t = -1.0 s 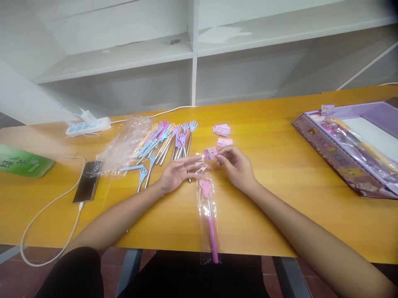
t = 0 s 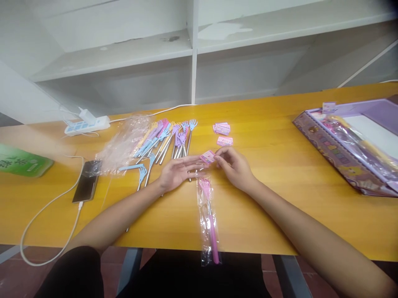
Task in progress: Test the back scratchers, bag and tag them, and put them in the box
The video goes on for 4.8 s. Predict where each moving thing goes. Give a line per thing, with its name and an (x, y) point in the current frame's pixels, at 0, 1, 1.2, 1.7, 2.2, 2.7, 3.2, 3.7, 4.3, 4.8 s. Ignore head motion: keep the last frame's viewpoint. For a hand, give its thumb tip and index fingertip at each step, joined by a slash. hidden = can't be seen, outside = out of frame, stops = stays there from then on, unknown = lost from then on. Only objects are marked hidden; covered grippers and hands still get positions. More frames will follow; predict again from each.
pink back scratcher in clear bag: (210, 217) (210, 218) (210, 218) (210, 217) (207, 217) (205, 215) (205, 215) (204, 219) (202, 220) (202, 222)
pink label tag: (208, 158) (206, 162) (207, 162) (207, 165) (203, 168) (202, 167) (203, 167) (203, 172) stops
left hand: (185, 159)/(203, 157) (182, 157)/(203, 158) (183, 157)/(203, 157) (185, 159)/(204, 158) (185, 159)/(202, 155) (185, 161)/(202, 151) (186, 161)/(203, 151) (198, 168)/(202, 151) (201, 170)/(201, 166) (198, 168)/(200, 170)
right hand: (216, 156)/(217, 158) (213, 160)/(215, 161) (214, 160)/(213, 160) (215, 163)/(205, 160) (213, 167)/(205, 164) (216, 164)/(207, 162) (214, 168)/(203, 164) (210, 163)/(209, 157) (209, 167)/(205, 169) (211, 168)/(210, 177)

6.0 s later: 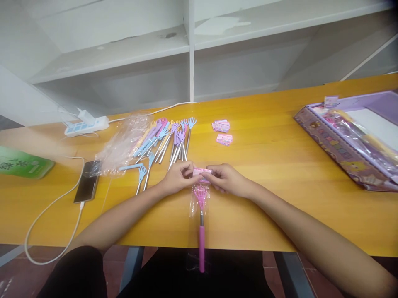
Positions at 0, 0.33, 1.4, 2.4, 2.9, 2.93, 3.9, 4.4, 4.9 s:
pink back scratcher in clear bag: (201, 223) (201, 227) (209, 215) (303, 164) (352, 138) (355, 136) stops
pink label tag: (202, 171) (203, 177) (199, 166) (275, 128) (318, 106) stops
purple telescopic back scratcher: (183, 150) (183, 150) (183, 150) (183, 150) (183, 150) (183, 150) (183, 152) (203, 160) (210, 164)
left hand: (203, 177)/(184, 175) (202, 183)/(188, 177) (198, 168)/(191, 160) (183, 157)/(184, 155) (190, 169)/(192, 170) (191, 170)/(193, 172) (189, 173)/(190, 173) (189, 188)/(196, 185) (155, 135)/(159, 135)
right hand: (201, 176)/(212, 182) (200, 182)/(212, 183) (210, 167)/(212, 173) unknown

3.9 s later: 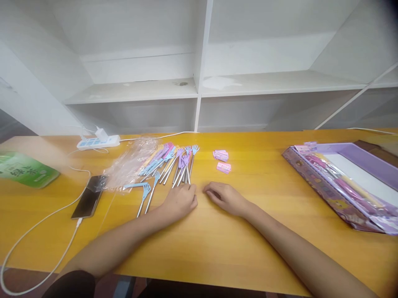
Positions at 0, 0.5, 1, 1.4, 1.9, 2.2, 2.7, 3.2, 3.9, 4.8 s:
purple telescopic back scratcher: (188, 175) (206, 185) (212, 189) (214, 189) (218, 188) (227, 189) (213, 194) stops
purple handle grip: hidden hidden hidden hidden (152, 155) (184, 177) (183, 196) (182, 194) (183, 194) (186, 192)
left hand: (193, 196)/(193, 196) (192, 212)/(198, 210) (164, 156)/(167, 157) (159, 156)/(161, 154) (160, 154)/(160, 151) (173, 176)/(179, 175) (173, 198)/(180, 193) (173, 196)/(180, 191) (175, 195)/(183, 192) (178, 194)/(184, 190)
right hand: (209, 192)/(205, 192) (204, 192)/(196, 179) (214, 184)/(209, 174) (214, 183)/(209, 173) (216, 183)/(213, 176) (226, 184)/(228, 188) (218, 197)/(222, 199) (221, 198)/(224, 199) (221, 196)/(220, 195) (219, 195)/(220, 193)

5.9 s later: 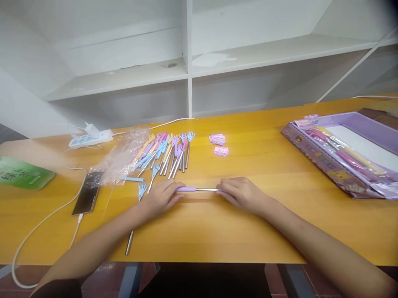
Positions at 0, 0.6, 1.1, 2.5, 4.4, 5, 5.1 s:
purple telescopic back scratcher: (210, 190) (210, 193) (208, 196) (207, 191) (222, 142) (223, 109) (220, 114)
purple handle grip: (185, 190) (187, 192) (186, 193) (189, 194) (122, 149) (111, 127) (112, 131)
left hand: (181, 194)/(184, 188) (182, 206)/(188, 191) (182, 207)/(187, 191) (184, 198)/(188, 194) (131, 145)/(126, 151) (120, 124)/(111, 134) (118, 123)/(109, 137)
right hand: (219, 191)/(221, 193) (217, 194)/(218, 197) (213, 196)/(215, 200) (212, 192)/(216, 195) unknown

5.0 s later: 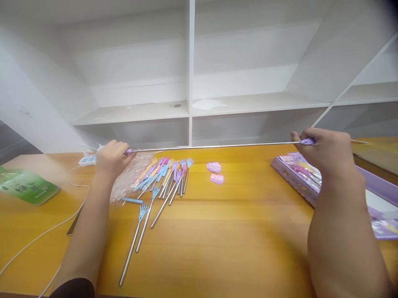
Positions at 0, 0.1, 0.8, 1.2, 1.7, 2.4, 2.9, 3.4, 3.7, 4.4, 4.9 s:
purple telescopic back scratcher: (216, 146) (215, 149) (192, 175) (188, 181) (191, 180) (197, 157) (209, 153) (208, 154) (208, 153) (211, 151) (191, 187)
purple handle grip: (126, 151) (125, 155) (177, 176) hidden hidden (141, 158) (133, 157) (132, 158) (131, 158) (125, 156) hidden
left hand: (133, 150)/(124, 157) (131, 149)/(122, 160) (164, 175)/(166, 177) (174, 180)/(176, 181) (181, 177)/(177, 181) (138, 155)/(137, 162) (131, 157)/(128, 163) (131, 158)/(127, 163) (131, 159)/(128, 163) (121, 158)/(119, 163) (171, 180)/(170, 184)
right hand: (293, 137)/(305, 145) (291, 137)/(301, 145) (212, 169)/(209, 171) (194, 180)/(197, 183) (195, 175)/(199, 180) (248, 152)/(250, 158) (271, 148)/(280, 154) (271, 147)/(282, 154) (272, 147)/(282, 152) (281, 143)/(291, 150) (209, 171)/(206, 178)

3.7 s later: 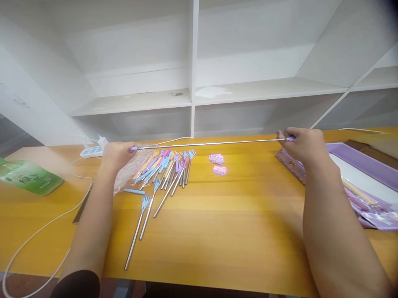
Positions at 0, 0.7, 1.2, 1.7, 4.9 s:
purple telescopic back scratcher: (211, 143) (214, 141) (193, 177) (191, 175) (196, 175)
left hand: (132, 150)/(128, 154) (121, 148)/(119, 154) (172, 171)/(172, 174) (174, 176)/(175, 179) (177, 173)/(176, 175)
right hand: (279, 136)/(290, 142) (290, 131)/(301, 139) (212, 162)/(209, 169) (199, 172)/(200, 175) (212, 168)/(211, 173)

